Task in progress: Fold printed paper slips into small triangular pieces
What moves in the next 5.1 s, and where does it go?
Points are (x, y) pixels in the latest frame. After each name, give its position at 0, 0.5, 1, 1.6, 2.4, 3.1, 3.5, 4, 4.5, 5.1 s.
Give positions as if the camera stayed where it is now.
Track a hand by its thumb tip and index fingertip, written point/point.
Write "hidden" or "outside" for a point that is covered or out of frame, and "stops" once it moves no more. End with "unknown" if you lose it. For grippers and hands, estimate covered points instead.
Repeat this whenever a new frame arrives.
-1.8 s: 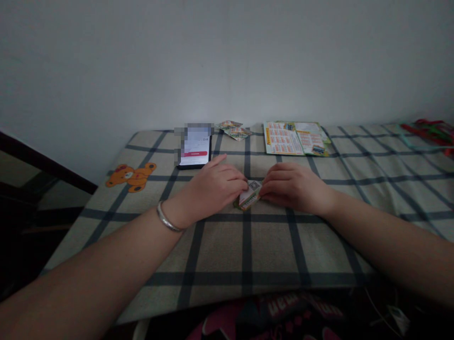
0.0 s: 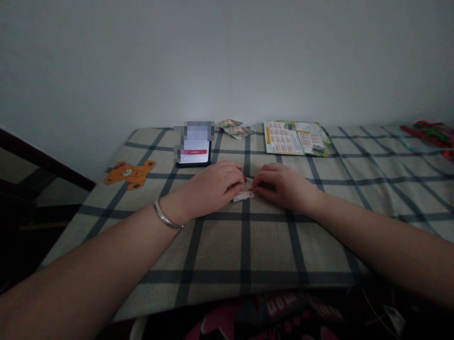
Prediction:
folded printed paper slip: (247, 190) (249, 189) (251, 186) (251, 185) (254, 184) (255, 183) (254, 181) (253, 181) (252, 184) (251, 185)
left hand: (244, 187)/(244, 191) (246, 197)/(248, 188) (247, 195)/(249, 193) (245, 195)/(251, 192) (242, 192)/(254, 191) (242, 195)/(257, 192) (241, 195)/(253, 192) (240, 196)/(252, 194) (233, 194)/(244, 197) (230, 190)/(239, 197)
right hand: (255, 189)/(255, 191) (257, 187)/(258, 189) (260, 195)/(257, 193) (259, 193)/(256, 192) (263, 184)/(264, 188) (263, 184)/(265, 186) (263, 193)/(256, 194) (264, 193)/(256, 195) (268, 193)/(260, 195) (277, 192)/(268, 195)

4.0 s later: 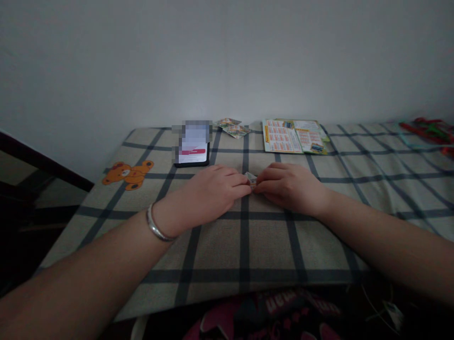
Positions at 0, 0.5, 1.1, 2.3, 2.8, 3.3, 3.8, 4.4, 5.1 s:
left hand: (238, 195)/(250, 193) (230, 193)/(242, 196) (228, 190)/(237, 196) (222, 191)/(229, 198) (233, 193)/(239, 190) (240, 189)/(247, 175) (241, 187)/(251, 153) (246, 191)/(251, 186) (248, 188)/(245, 190)
right hand: (262, 192)/(254, 194) (266, 192)/(259, 194) (275, 191)/(266, 193) (283, 190)/(276, 193) (276, 187)/(270, 184) (269, 185)/(264, 182) (265, 184)/(259, 182) (262, 187)/(259, 187) (258, 190)/(258, 187)

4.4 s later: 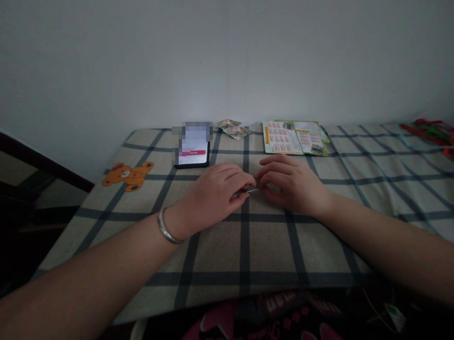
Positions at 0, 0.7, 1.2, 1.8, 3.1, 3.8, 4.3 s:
right hand: (263, 189)/(260, 189) (259, 192)/(259, 190) (263, 190)/(262, 188) (260, 190)/(260, 188) (260, 191)/(260, 190) (262, 189)/(262, 192) (266, 181)/(267, 183)

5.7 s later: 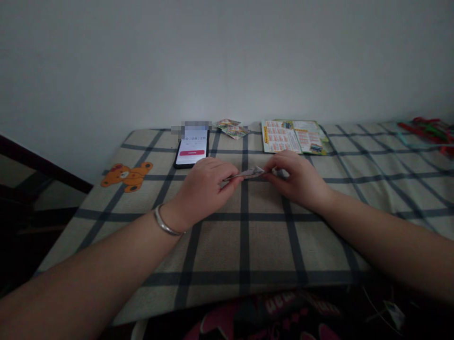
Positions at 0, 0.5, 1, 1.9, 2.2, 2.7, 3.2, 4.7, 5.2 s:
folded printed paper slip: (250, 173) (253, 174) (255, 182) (259, 185) (252, 174) (252, 180) (252, 176) stops
left hand: (241, 178)/(237, 182) (238, 181)/(234, 186) (248, 194)/(255, 181) (240, 179)/(244, 179) (235, 175)/(236, 174) (244, 186)/(241, 181) (244, 185)/(236, 185) (246, 184)/(248, 180) (243, 183)/(245, 180)
right hand: (266, 175)/(266, 176) (268, 173)/(268, 173) (266, 173)/(257, 175) (262, 178)/(252, 175) (272, 180)/(257, 175) (260, 183)/(259, 182) (262, 179)/(262, 179) stops

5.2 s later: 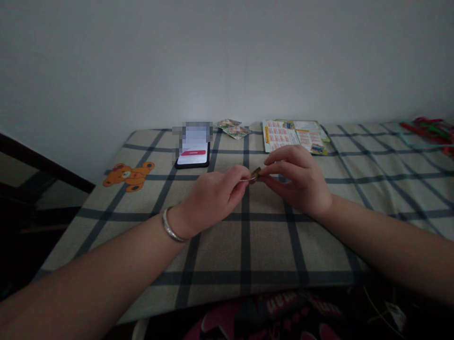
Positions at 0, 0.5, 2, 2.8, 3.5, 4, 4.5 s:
left hand: (245, 183)/(246, 181) (246, 184)/(247, 184) (251, 186)/(248, 188) (249, 186)/(248, 188) (250, 187)/(246, 188) (244, 182)/(245, 175) (233, 176)/(239, 168)

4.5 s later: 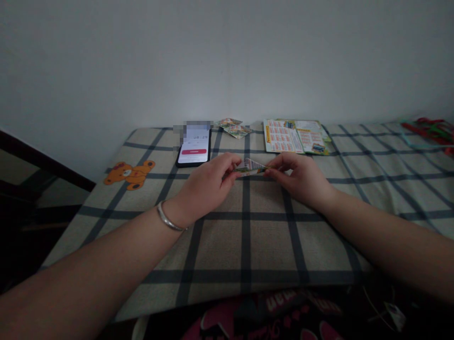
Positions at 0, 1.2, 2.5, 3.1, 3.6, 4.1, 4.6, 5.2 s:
folded printed paper slip: (250, 167) (251, 183) (254, 184) (254, 185) (250, 177) (263, 189) (261, 185) (256, 179)
left hand: (234, 175)/(240, 167) (248, 183)/(248, 185) (250, 183)/(249, 186) (247, 183)/(247, 187) (244, 176)/(244, 181) (258, 189)/(258, 192) (254, 182)/(255, 184) (249, 181)/(250, 182)
right hand: (265, 173)/(268, 173) (258, 186)/(256, 186) (259, 188)/(258, 187) (263, 189)/(261, 187) (260, 185)/(256, 180) (254, 195)/(253, 193) (259, 187)/(256, 184) (262, 179)/(263, 180)

